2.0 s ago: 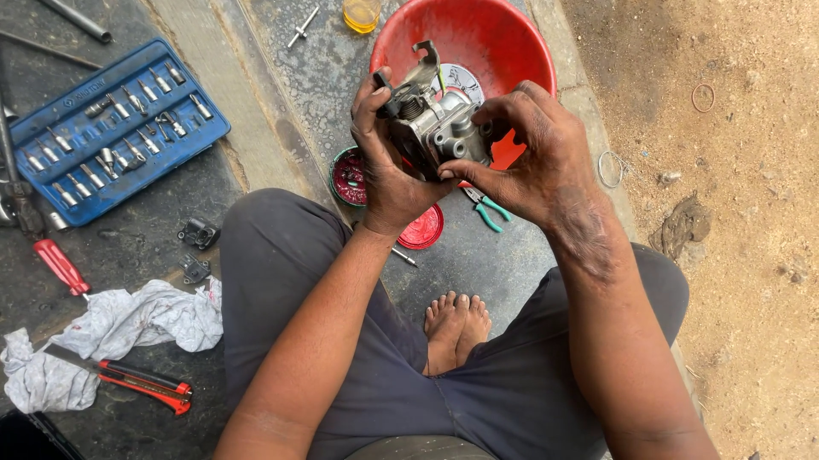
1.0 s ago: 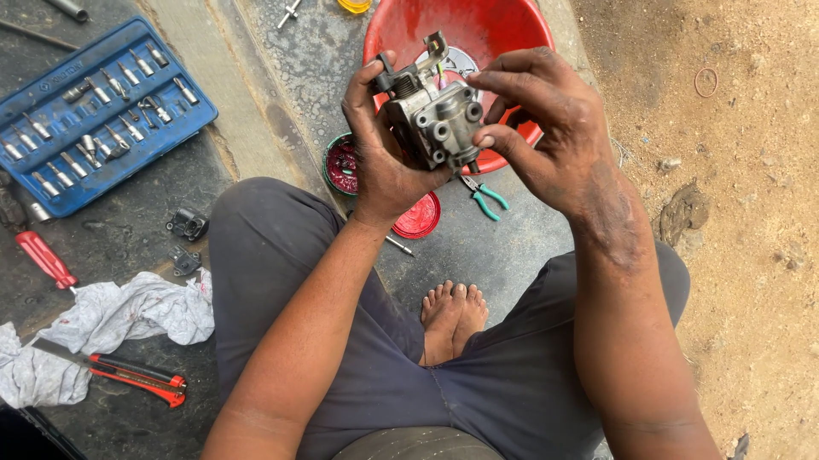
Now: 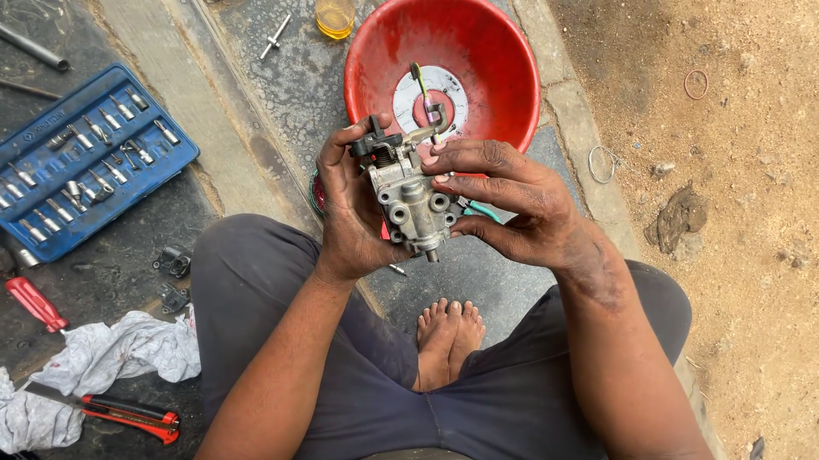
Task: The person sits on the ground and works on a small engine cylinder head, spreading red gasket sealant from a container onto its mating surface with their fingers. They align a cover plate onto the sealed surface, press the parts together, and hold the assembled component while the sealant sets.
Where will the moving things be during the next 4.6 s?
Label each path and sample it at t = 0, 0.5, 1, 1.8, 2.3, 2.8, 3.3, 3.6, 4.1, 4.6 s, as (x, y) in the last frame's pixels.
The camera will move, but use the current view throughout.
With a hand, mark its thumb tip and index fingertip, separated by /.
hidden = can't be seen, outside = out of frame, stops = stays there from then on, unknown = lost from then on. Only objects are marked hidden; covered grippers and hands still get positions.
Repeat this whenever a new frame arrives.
metal throttle body with spring lever: (397, 172) (395, 172) (394, 176) (396, 200) (400, 203) (402, 203) (403, 206) (405, 207) (410, 202) (415, 203)
grey metal cover plate: (418, 215) (416, 215) (415, 217) (439, 229) (443, 232) (445, 231) (447, 225) (442, 234) (510, 194) (543, 174)
left hand: (424, 254)/(356, 136) (423, 254)/(353, 136) (417, 262)/(353, 138) (441, 265)/(365, 150) (445, 266)/(367, 154) (446, 264)/(367, 155) (454, 257)/(370, 151) (454, 257)/(375, 152) (448, 262)/(380, 144) (452, 260)/(385, 143)
right hand: (451, 238)/(437, 182) (450, 236)/(442, 185) (451, 238)/(444, 185) (464, 246)/(465, 195) (468, 251)/(470, 202) (467, 247)/(470, 200) (443, 307)/(429, 207) (446, 271)/(441, 202) (522, 241)/(514, 165) (579, 211)/(551, 134)

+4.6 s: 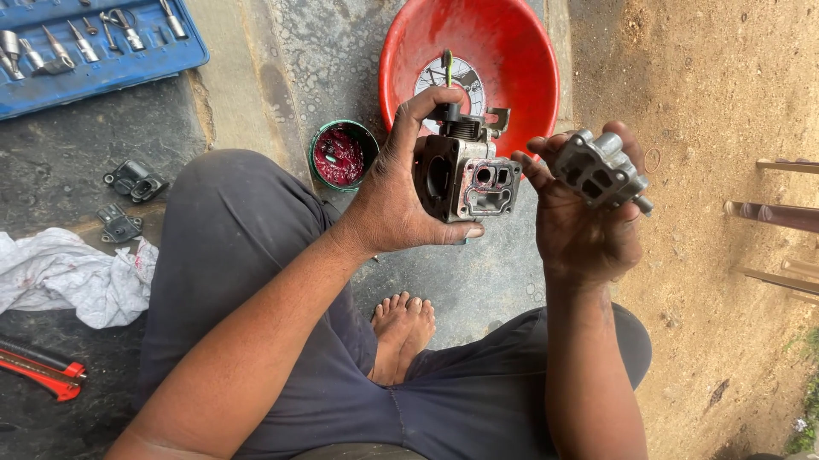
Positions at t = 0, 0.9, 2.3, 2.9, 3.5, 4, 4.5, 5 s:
metal throttle body with spring lever: (462, 170) (458, 167) (473, 160) (474, 158) (463, 157) (465, 195) (410, 249) (476, 132)
grey metal cover plate: (600, 170) (640, 173) (532, 190) (518, 182) (510, 176) (493, 214) (462, 257) (526, 145)
left hand: (479, 237)/(454, 98) (478, 229)/(449, 100) (494, 216)/(469, 102) (495, 214)/(473, 102) (484, 216)/(462, 95) (459, 254)/(496, 120) (409, 268)/(506, 183) (371, 153)/(476, 129)
right hand: (635, 209)/(613, 135) (642, 202)/(647, 125) (537, 174)/(552, 155) (507, 170)/(538, 146) (552, 177)/(548, 123) (532, 276)/(559, 156) (462, 306)/(444, 216) (491, 186)/(531, 112)

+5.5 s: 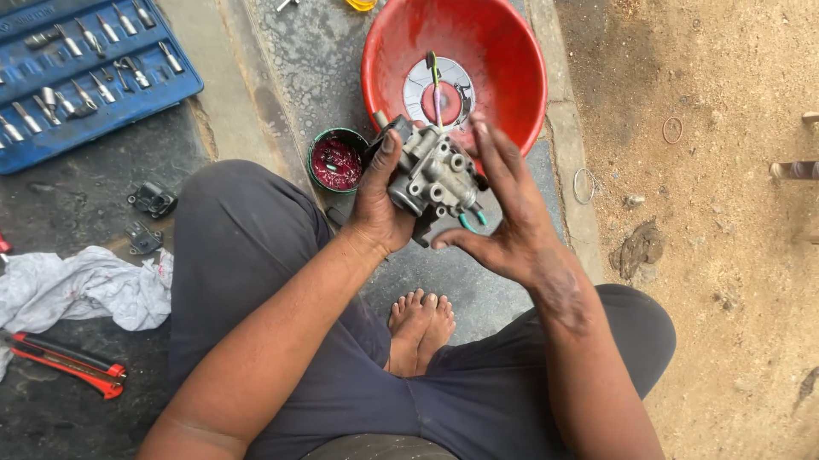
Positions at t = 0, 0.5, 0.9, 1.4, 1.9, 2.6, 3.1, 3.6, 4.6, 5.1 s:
metal throttle body with spring lever: (412, 169) (426, 202) (439, 202) (432, 203) (431, 204) (426, 207) (424, 208) (428, 208) (429, 197) (425, 207)
grey metal cover plate: (447, 178) (458, 216) (507, 196) (464, 213) (461, 213) (455, 216) (453, 218) (447, 231) (452, 219) (454, 216)
left hand: (383, 134)/(419, 125) (414, 144)/(448, 154) (427, 144)/(459, 158) (431, 150)/(458, 161) (433, 151)/(462, 166) (429, 152)/(453, 160) (430, 152)/(455, 168) (427, 159)/(463, 168) (422, 154)/(464, 156) (428, 153)/(463, 164)
right hand: (434, 250)/(476, 126) (455, 260)/(443, 185) (503, 237)/(526, 153) (469, 251)/(467, 185) (465, 251)/(456, 193) (457, 250)/(447, 193) (450, 254)/(443, 193) (475, 292)/(481, 168) (486, 252)/(473, 178) (469, 284)/(449, 174)

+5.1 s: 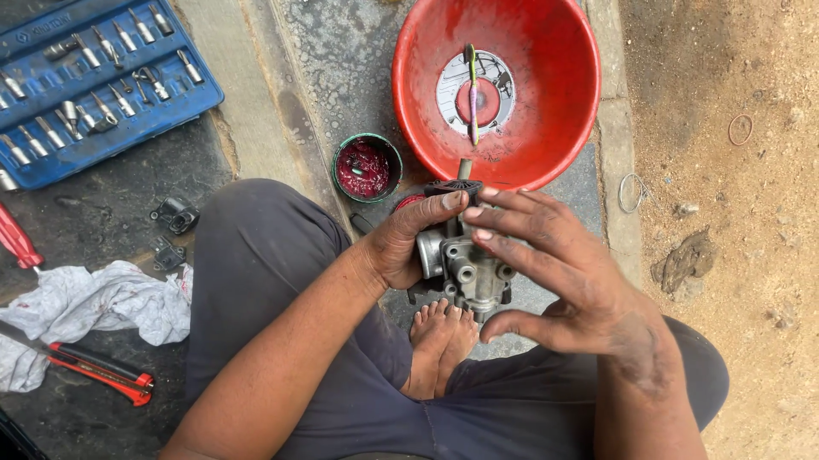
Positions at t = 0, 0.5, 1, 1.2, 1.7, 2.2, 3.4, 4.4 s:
metal throttle body with spring lever: (448, 245) (444, 258) (429, 245) (423, 248) (431, 242) (432, 252) stops
grey metal cover plate: (477, 276) (477, 284) (455, 263) (448, 270) (473, 266) (478, 277) (476, 276) (472, 273)
left hand: (455, 193)/(492, 201) (457, 197)/(485, 205) (441, 189)/(464, 200) (433, 190)/(457, 197) (430, 193)/(465, 200) (433, 194)/(461, 203) (441, 203)/(473, 208) (437, 197)/(469, 203)
right hand: (488, 347)/(476, 234) (483, 315)/(474, 246) (469, 266)/(452, 233) (462, 269)/(450, 236) (488, 336)/(490, 237) (492, 320)/(496, 236) (494, 310)/(493, 226) (494, 307)/(495, 223)

